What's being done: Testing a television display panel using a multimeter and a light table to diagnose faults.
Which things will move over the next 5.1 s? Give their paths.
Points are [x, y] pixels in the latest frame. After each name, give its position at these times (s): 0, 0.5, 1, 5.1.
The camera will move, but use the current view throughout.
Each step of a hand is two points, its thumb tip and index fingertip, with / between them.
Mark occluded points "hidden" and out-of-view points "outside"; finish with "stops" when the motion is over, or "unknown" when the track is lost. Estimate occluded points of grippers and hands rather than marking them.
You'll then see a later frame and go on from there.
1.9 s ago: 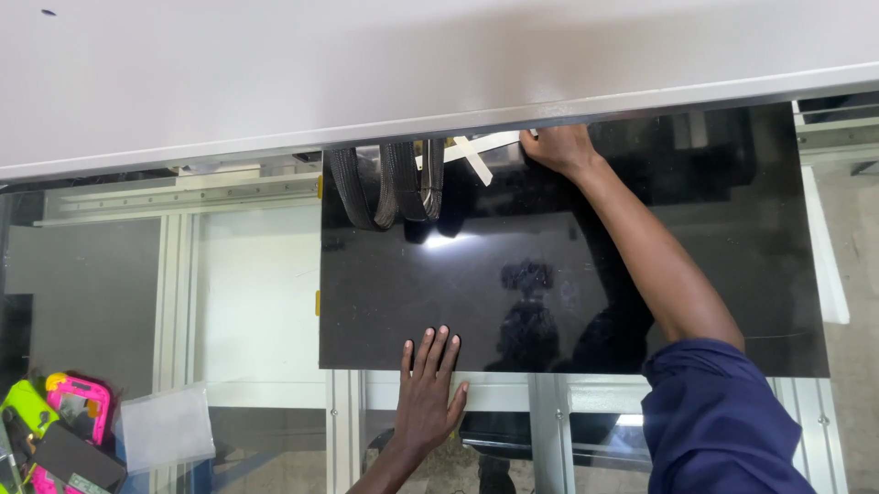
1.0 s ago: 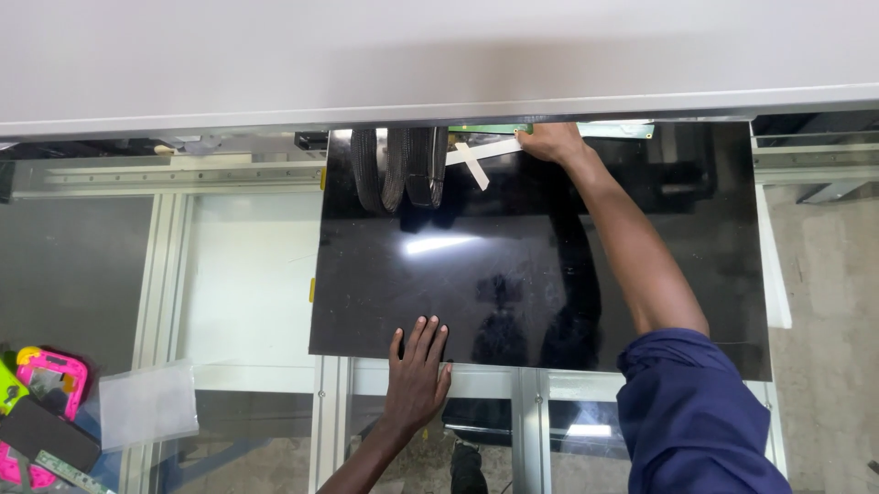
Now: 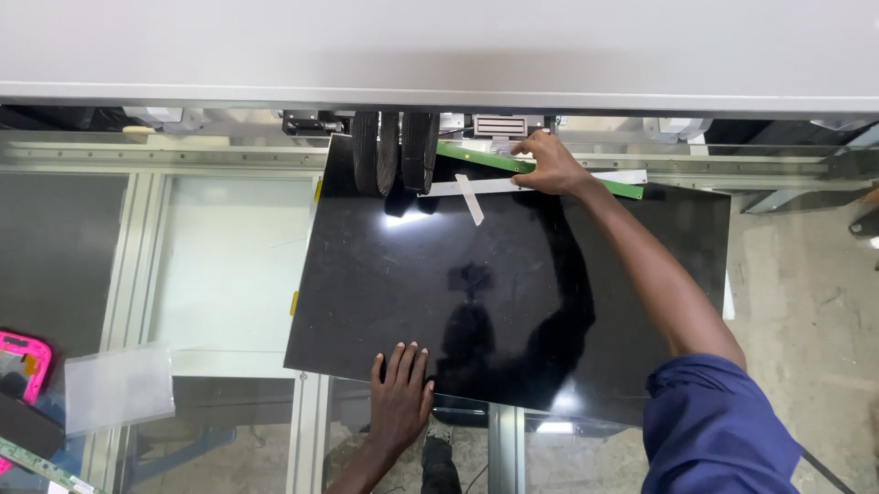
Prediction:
black TV display panel with green driver strip: [515, 281] [505, 336] [499, 381] outside
left hand: [432, 382]/[426, 350] [432, 444]/[421, 409] outside unknown
right hand: [514, 179]/[511, 154] [511, 235]/[511, 209] [517, 278]/[509, 264] outside

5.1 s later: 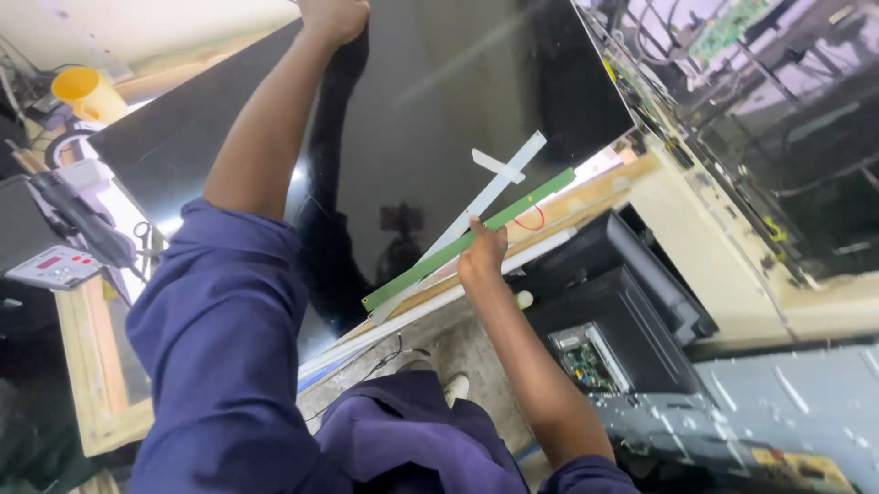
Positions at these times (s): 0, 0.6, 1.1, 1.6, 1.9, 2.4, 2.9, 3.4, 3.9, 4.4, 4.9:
black TV display panel with green driver strip: [371, 130] [407, 148] [375, 147] [365, 137] [356, 127] [353, 107] [368, 97] [366, 86] [336, 68] [342, 86] [343, 86]
right hand: [477, 224]/[493, 223] [462, 191]/[457, 202] [430, 164]/[438, 163] [413, 165]/[418, 169] [414, 143]/[413, 142] [413, 135]/[415, 136] [423, 138]/[423, 143] [424, 140]/[421, 149] [417, 113]/[409, 83] [426, 119]/[418, 98] [432, 126]/[429, 118]

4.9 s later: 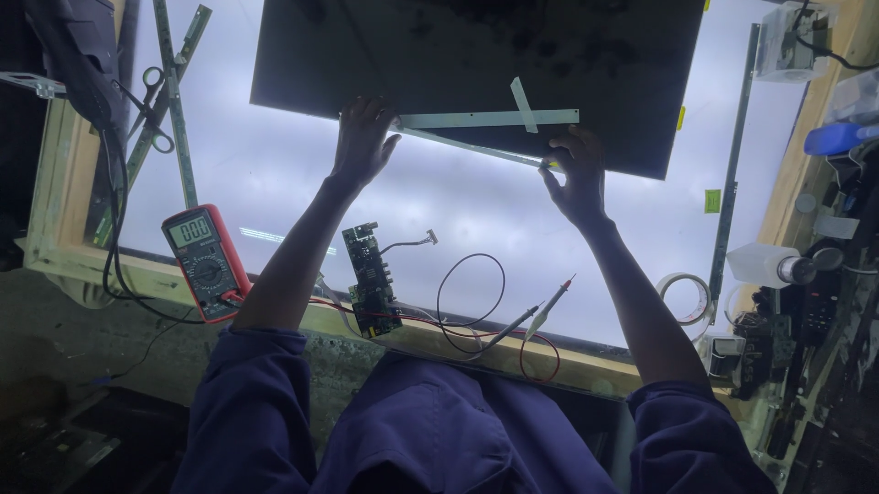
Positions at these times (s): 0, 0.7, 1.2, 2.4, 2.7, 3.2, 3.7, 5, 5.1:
black TV display panel with green driver strip: [474, 48] [455, 106] stops
small green TV mainboard with short cable: [371, 280] [371, 273] [372, 281] [396, 263] [397, 254] stops
left hand: [395, 135]/[395, 122] [366, 236]/[368, 226] [378, 251]/[373, 249] [406, 215]/[402, 222] [403, 188]/[398, 197] [406, 158]/[404, 146] [418, 152]/[412, 156] [409, 155]/[407, 147] [409, 156]/[406, 147]
right hand: [543, 169]/[546, 161] [553, 227]/[549, 214] [427, 246]/[429, 235] [424, 189]/[423, 191] [423, 180]/[420, 186] [418, 174]/[413, 181] [409, 180]/[410, 179] [419, 175]/[414, 182] [420, 174]/[414, 182]

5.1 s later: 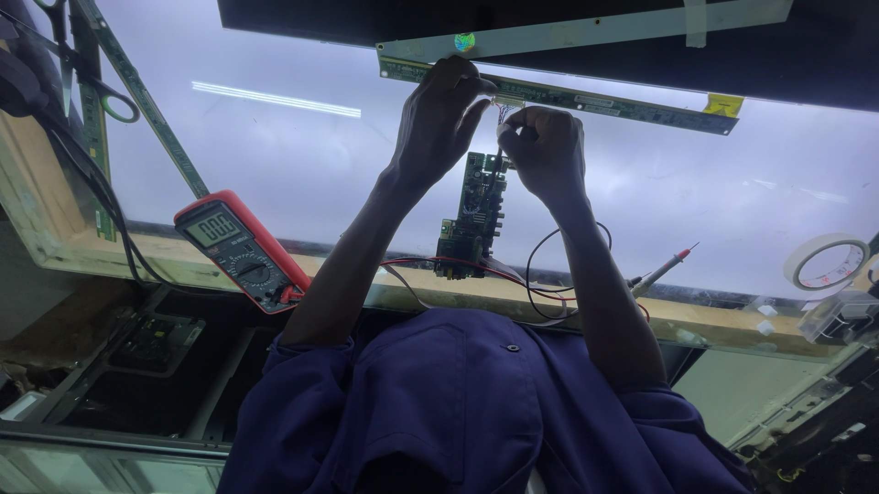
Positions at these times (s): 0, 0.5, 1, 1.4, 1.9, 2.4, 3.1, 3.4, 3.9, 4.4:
left hand: [490, 100]/[489, 90] [490, 109]/[487, 101] [492, 110]/[488, 102] [491, 107]/[488, 101] [491, 107]/[487, 100] [492, 109]/[487, 100] [495, 104]/[489, 103] [494, 105]/[489, 102] [497, 104]/[492, 105] [497, 103]/[493, 108]
right hand: [508, 131]/[499, 143] [507, 137]/[501, 150] [506, 139]/[503, 149] [506, 137]/[502, 147] [506, 138]/[501, 144] [509, 139]/[501, 144] [516, 126]/[515, 123] [522, 112]/[520, 108] stops

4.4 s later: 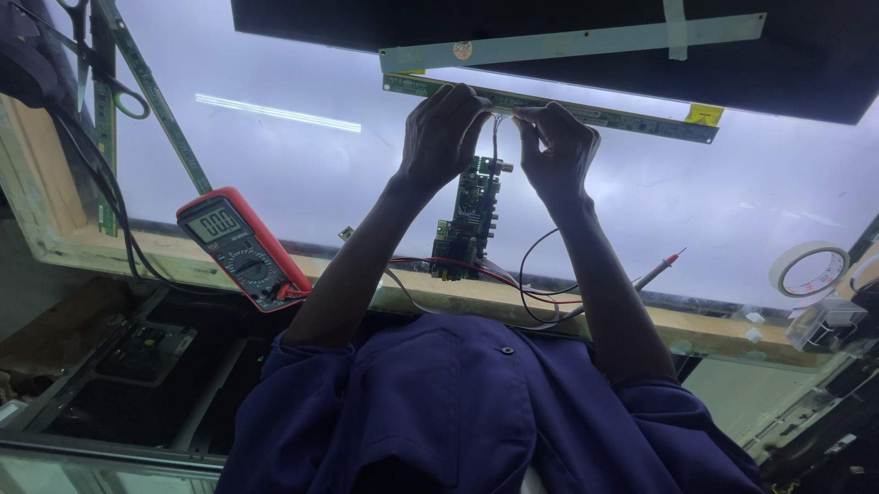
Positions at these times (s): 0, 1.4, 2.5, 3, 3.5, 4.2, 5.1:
small green TV mainboard with short cable: [468, 220] [441, 211] stops
left hand: [491, 107]/[487, 112] [410, 344]/[415, 332] [330, 356]/[341, 345] [335, 340]/[339, 330] [334, 349]/[336, 333] [365, 389]/[368, 376] [376, 298]/[375, 289]
right hand: [518, 111]/[514, 119] [554, 181]/[574, 138] [414, 327]/[410, 313] [416, 330]/[411, 313] [424, 333]/[416, 320] [407, 360]/[399, 352] [419, 185]/[417, 168]

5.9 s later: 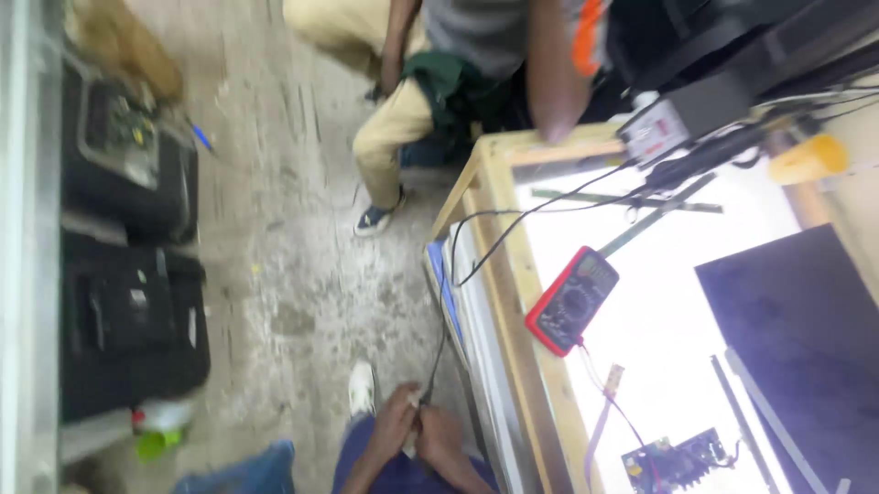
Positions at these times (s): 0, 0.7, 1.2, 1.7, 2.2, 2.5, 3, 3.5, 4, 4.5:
small green TV mainboard with short cable: [673, 461] [673, 461] [673, 461] [673, 461] [673, 461] [673, 461] [673, 461] [673, 461] [673, 461] [749, 438]
black power cord with white connector: [420, 403] [523, 339] [393, 216] [413, 197] [110, 120] [245, 132] outside [819, 493] [779, 459] [760, 441]
left hand: [417, 413]/[427, 395] [531, 357]/[525, 346] [410, 221]/[404, 227] [407, 197]/[412, 211] [92, 124]/[144, 155] [199, 110]/[267, 145] [819, 491]/[813, 481] outside/[811, 489] [778, 468]/[779, 464] [786, 450]/[747, 437]
right hand: [426, 430]/[427, 427] [534, 348]/[527, 345] [486, 362]/[497, 316] [507, 394]/[516, 367] [470, 344]/[474, 323] [456, 290]/[462, 272] outside outside outside outside

